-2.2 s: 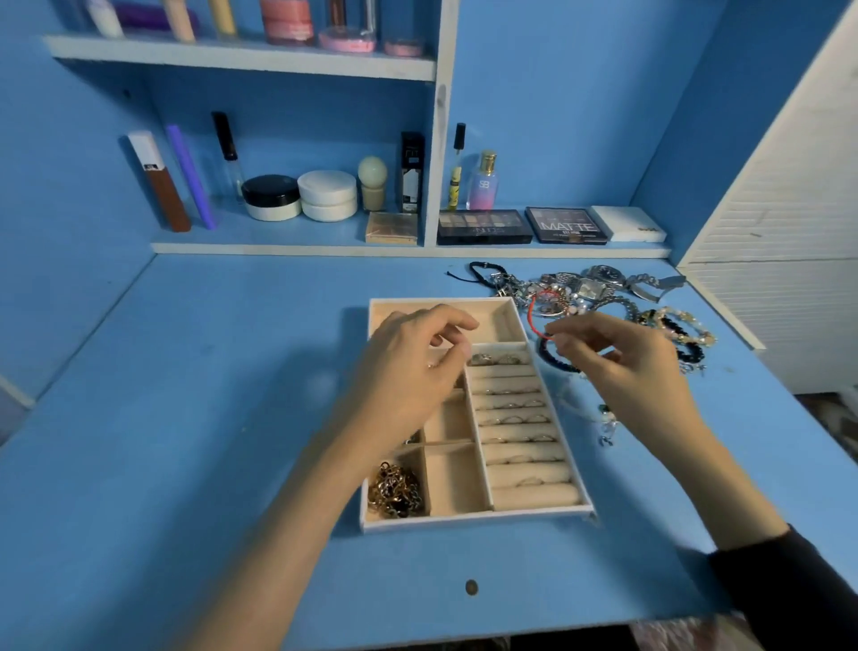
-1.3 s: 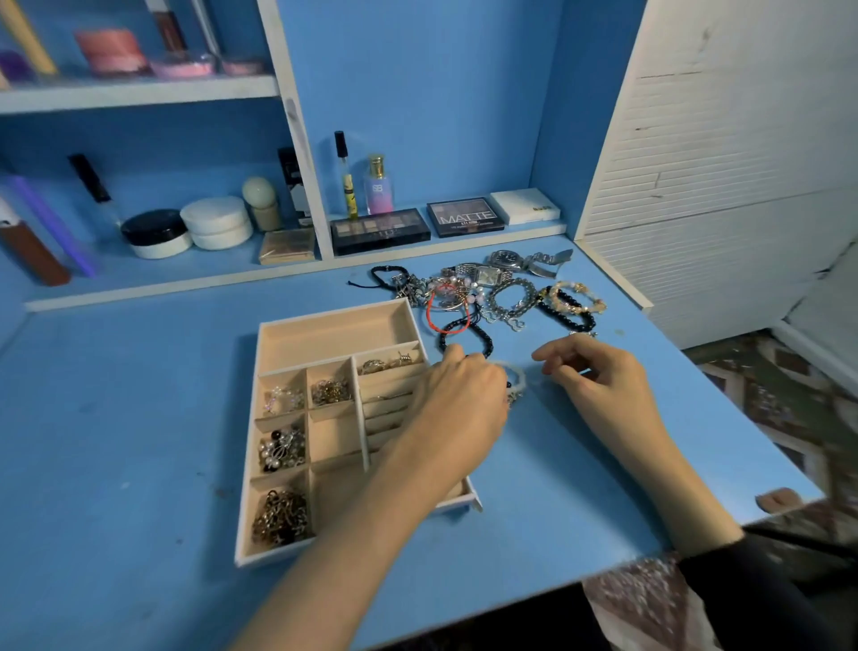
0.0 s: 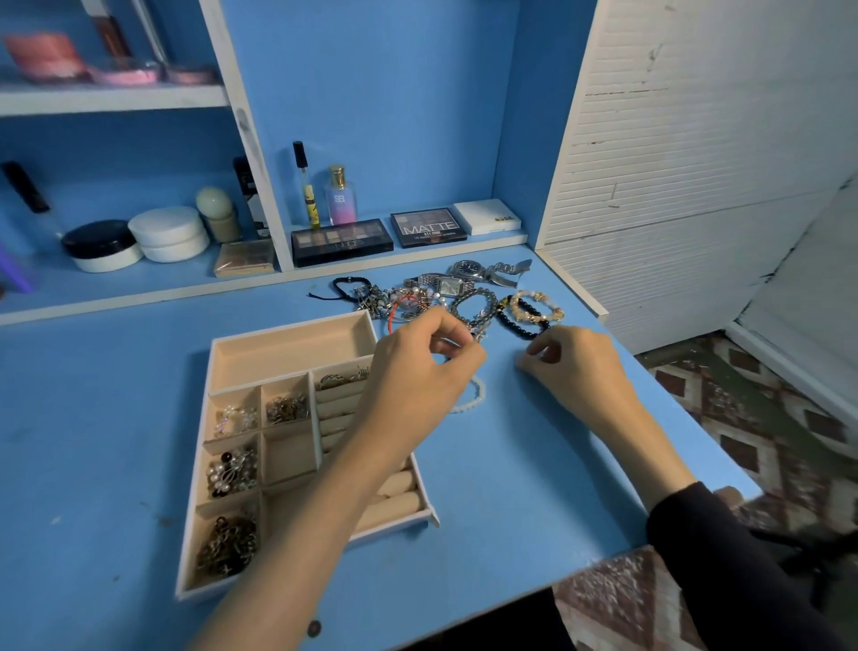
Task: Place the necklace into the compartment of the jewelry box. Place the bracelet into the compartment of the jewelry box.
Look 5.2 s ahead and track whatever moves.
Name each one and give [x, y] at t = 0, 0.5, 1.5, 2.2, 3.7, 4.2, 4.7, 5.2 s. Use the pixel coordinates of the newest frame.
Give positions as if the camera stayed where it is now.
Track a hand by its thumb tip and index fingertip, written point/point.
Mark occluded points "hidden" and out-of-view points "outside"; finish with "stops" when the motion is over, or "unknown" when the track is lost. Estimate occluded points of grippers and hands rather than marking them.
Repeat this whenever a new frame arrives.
small silver and pearl earring: [477, 334] [398, 376] [228, 465] hidden hidden hidden hidden hidden
small silver heart earring: hidden hidden [272, 434] [279, 456] stops
small silver heart earring: [475, 333] [475, 333] [475, 333] [475, 333] [473, 332] [484, 317] [481, 318] [419, 338]
small silver heart earring: [454, 327] [454, 327] [454, 327] [454, 327] [454, 325] [456, 324] [458, 322] [326, 374]
left hand: [475, 343]/[474, 347] [436, 343]/[434, 347] [218, 466]/[216, 475] [223, 424]/[228, 429] [461, 322]/[449, 308] [464, 333]/[452, 327] [458, 327]/[458, 318] [333, 372]/[338, 368]
right hand: [521, 355]/[528, 353] [504, 370]/[483, 359] [278, 429]/[245, 424] [278, 442]/[234, 421] [477, 337]/[484, 336] [486, 318]/[488, 312] [490, 317]/[484, 303] [429, 339]/[418, 332]

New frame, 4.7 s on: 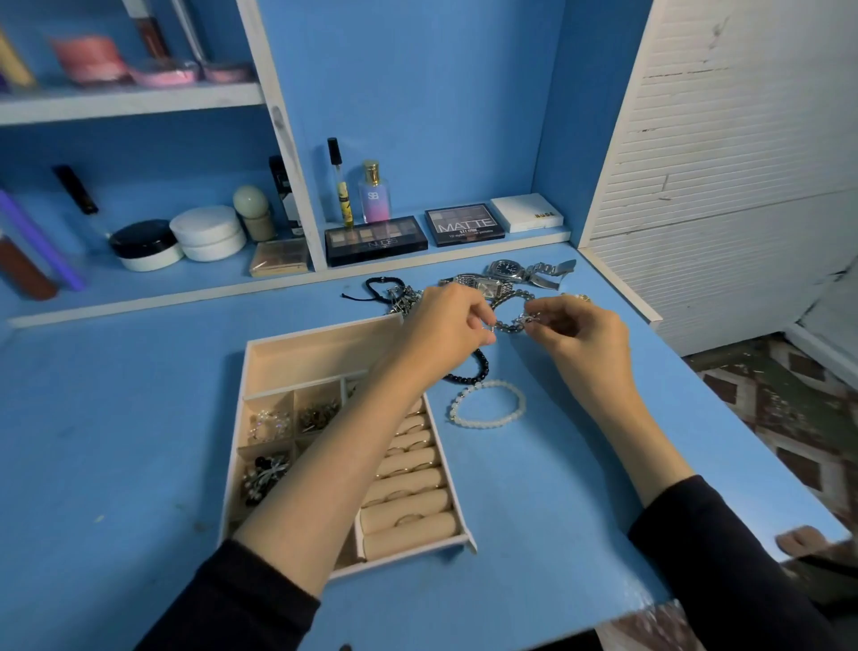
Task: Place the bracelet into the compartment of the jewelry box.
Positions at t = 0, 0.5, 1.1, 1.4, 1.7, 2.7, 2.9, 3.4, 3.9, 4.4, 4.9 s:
small silver heart earring: [520, 323] [443, 350] [305, 429] [278, 459] [274, 490] hidden hidden hidden hidden hidden hidden
small silver heart earring: [496, 328] [355, 385] [317, 470] [309, 477] hidden hidden hidden hidden hidden hidden hidden
small silver heart earring: hidden hidden hidden hidden hidden hidden hidden hidden hidden [475, 305] [387, 360]
left hand: [495, 333]/[496, 323] [365, 381]/[370, 377] [335, 442]/[352, 437] [313, 416]/[328, 412] [290, 394]/[304, 395] [495, 314]/[508, 307] [501, 304]/[514, 303] [533, 325]/[534, 314] [508, 322]/[515, 327] [463, 301]/[476, 296] [380, 350]/[396, 344]
right hand: [530, 322]/[525, 307] [465, 347]/[454, 340] [357, 412]/[355, 413] [330, 438]/[327, 439] [319, 461]/[314, 462] [592, 352]/[568, 343] [587, 352]/[564, 344] [584, 349]/[562, 341] [583, 349]/[561, 340] [531, 352]/[521, 350] [500, 381]/[495, 380]

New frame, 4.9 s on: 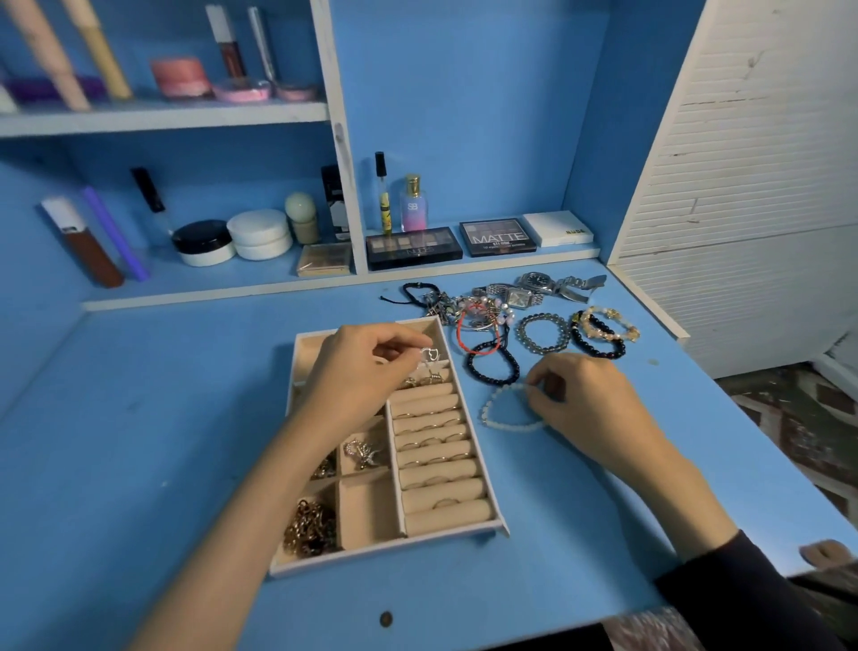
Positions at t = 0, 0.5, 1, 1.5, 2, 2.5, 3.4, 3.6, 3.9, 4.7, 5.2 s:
white bead bracelet: [516, 407] [471, 355] [380, 412] [354, 493] [355, 500] [391, 511] [381, 520] [382, 524] [385, 510] stops
smoky gray bead bracelet: [543, 333] [543, 333] [543, 333] [543, 333] [543, 333] [543, 333] [543, 333] [543, 333] [543, 333] [542, 327] [634, 300]
small silver heart earring: [430, 357] [364, 435] [354, 457] hidden hidden hidden hidden hidden hidden hidden hidden
left hand: [423, 348]/[439, 343] [361, 417]/[381, 418] [357, 428]/[373, 424] [318, 462]/[364, 445] [341, 477]/[358, 459] [385, 494]/[394, 483] [388, 491]/[401, 483] [389, 506]/[392, 503] [392, 475]/[399, 474] [516, 373]/[524, 354] [571, 327]/[586, 327]
right hand: [532, 384]/[526, 384] [493, 323]/[491, 324] [398, 374]/[393, 374] [355, 466]/[360, 475] [351, 492]/[359, 489] [397, 437]/[400, 449] [420, 427]/[421, 439] [432, 423]/[432, 437] [493, 390]/[487, 403] [550, 334]/[551, 329] [659, 268]/[654, 272]

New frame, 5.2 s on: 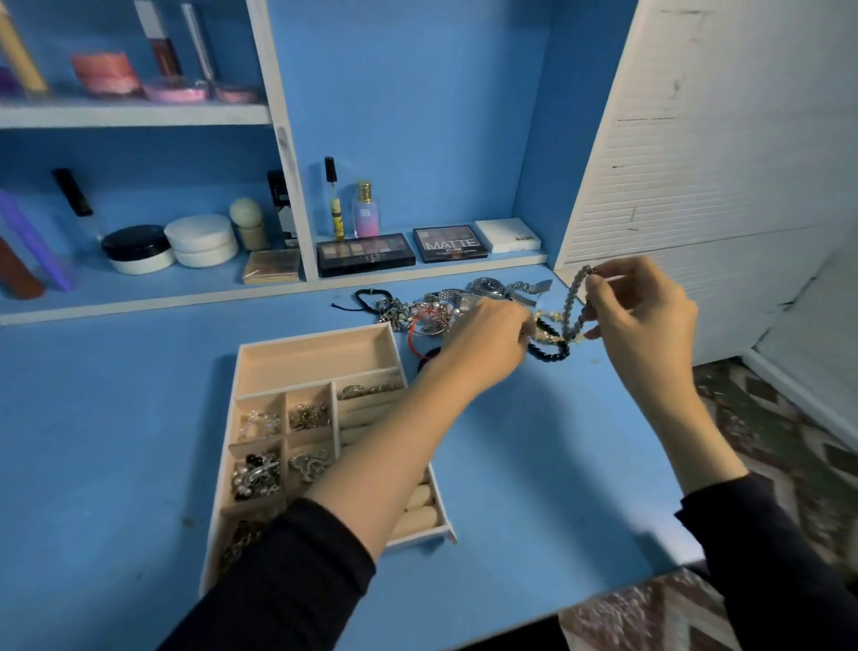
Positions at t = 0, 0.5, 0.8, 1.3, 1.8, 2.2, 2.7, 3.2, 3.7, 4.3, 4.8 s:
smoky gray bead bracelet: [576, 303] [586, 311] [548, 316] [336, 446] [308, 521] [298, 519] [302, 524] [310, 527] [303, 525] [317, 525] [317, 525]
cream and pink bead bracelet: [550, 326] [562, 330] [523, 289] [324, 338] [274, 382] [277, 384] [278, 391] [275, 390] [269, 393] [297, 452] [293, 463]
left hand: [519, 330]/[533, 330] [548, 321]/[543, 324] [520, 261]/[518, 270] [317, 306]/[333, 310] [271, 345]/[286, 349] [274, 350]/[287, 351] [273, 353]/[288, 354] [271, 352]/[284, 353] [269, 355]/[280, 361] [313, 416]/[313, 424] [293, 452]/[308, 420]
right hand: [595, 273]/[591, 276] [604, 285]/[601, 286] [565, 291]/[562, 289] [352, 412]/[343, 408] [321, 502]/[305, 495] [307, 507]/[295, 519] [327, 524]/[289, 509] [318, 535]/[276, 529] [295, 570]/[313, 575] [315, 513]/[291, 530] [334, 445]/[318, 442]

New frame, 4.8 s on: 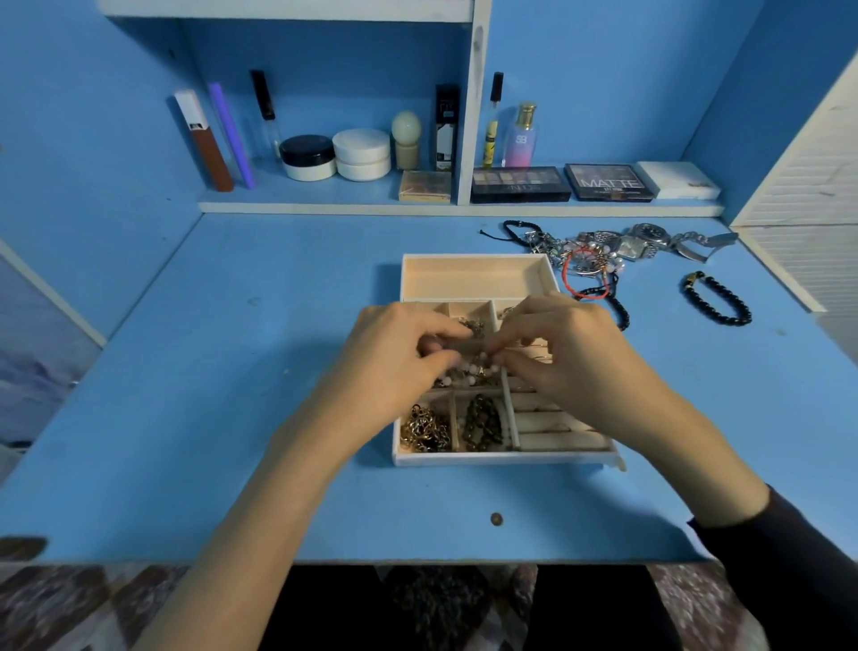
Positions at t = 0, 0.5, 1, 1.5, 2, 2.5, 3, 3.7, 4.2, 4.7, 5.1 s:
black bead bracelet with gold charm: [716, 298] [716, 298] [716, 298] [716, 298] [712, 295] [710, 286] [688, 270] [558, 258] [560, 261] [532, 259] [429, 294]
black bead bracelet with drawstring: [605, 309] [605, 309] [605, 309] [605, 309] [605, 309] [615, 323] [621, 305] [439, 277] [452, 289] [438, 288] [438, 288]
left hand: [465, 355]/[481, 329] [458, 362]/[480, 340] [469, 343]/[478, 335] [500, 315]/[522, 314] [640, 311]/[638, 293] [631, 322]/[625, 327] [634, 269]/[631, 269] [429, 245]/[433, 251] [450, 267]/[456, 257] [462, 256]/[456, 259] [387, 247]/[394, 238]
right hand: [498, 357]/[484, 352] [501, 353]/[474, 343] [490, 364]/[476, 359] [579, 329]/[564, 321] [716, 314]/[715, 311] [739, 264]/[733, 266] [717, 234]/[713, 235] [583, 224]/[577, 229] [585, 227]/[574, 231] [549, 225]/[540, 224] [438, 259]/[429, 258]

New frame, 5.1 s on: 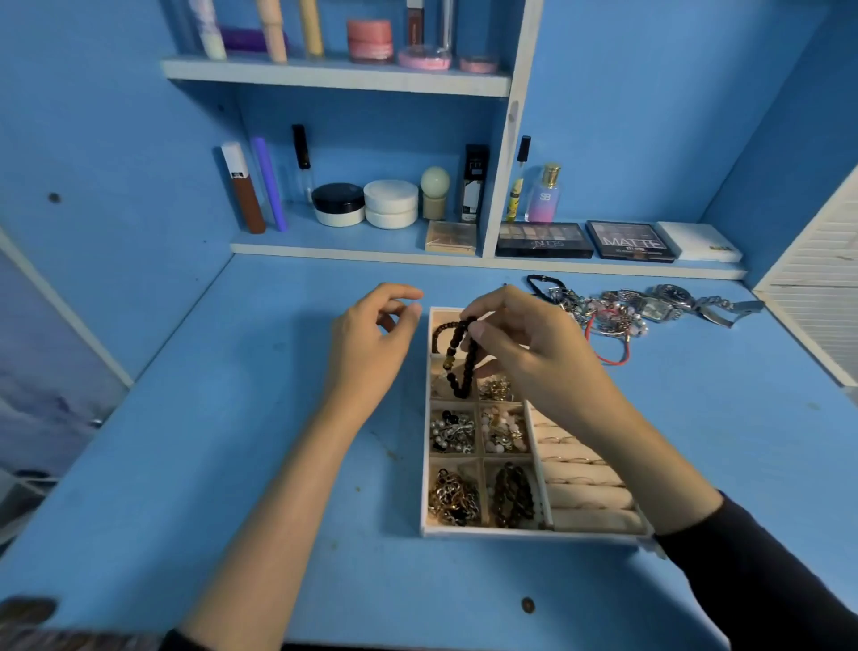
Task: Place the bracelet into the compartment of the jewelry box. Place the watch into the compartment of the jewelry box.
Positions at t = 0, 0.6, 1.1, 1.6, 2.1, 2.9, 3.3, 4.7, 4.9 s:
black bead bracelet with gold charm: [461, 357] [451, 377] [458, 383] [447, 383] [452, 380] [448, 383] [454, 377] stops
red cord bracelet: [607, 336] [607, 336] [607, 336] [607, 336] [607, 336] [607, 336] hidden [730, 277] [731, 277]
silver chain link bracelet: [619, 317] [619, 317] [619, 317] [619, 317] [619, 317] [619, 317] hidden [676, 319] [665, 316]
left hand: [417, 303]/[425, 294] [436, 338]/[442, 343] [460, 373]/[452, 362] [430, 341]/[442, 356] [444, 376]/[447, 359] [421, 346]/[432, 341] [480, 331]/[493, 328] [592, 306]/[609, 303] [642, 338]/[661, 315]
right hand: [471, 323]/[463, 321] [455, 370]/[440, 357] [485, 377]/[458, 343] [458, 370]/[438, 359] [467, 372]/[452, 354] [439, 381]/[430, 365] [571, 337]/[552, 333] [774, 281]/[778, 278] [776, 283]/[775, 279]

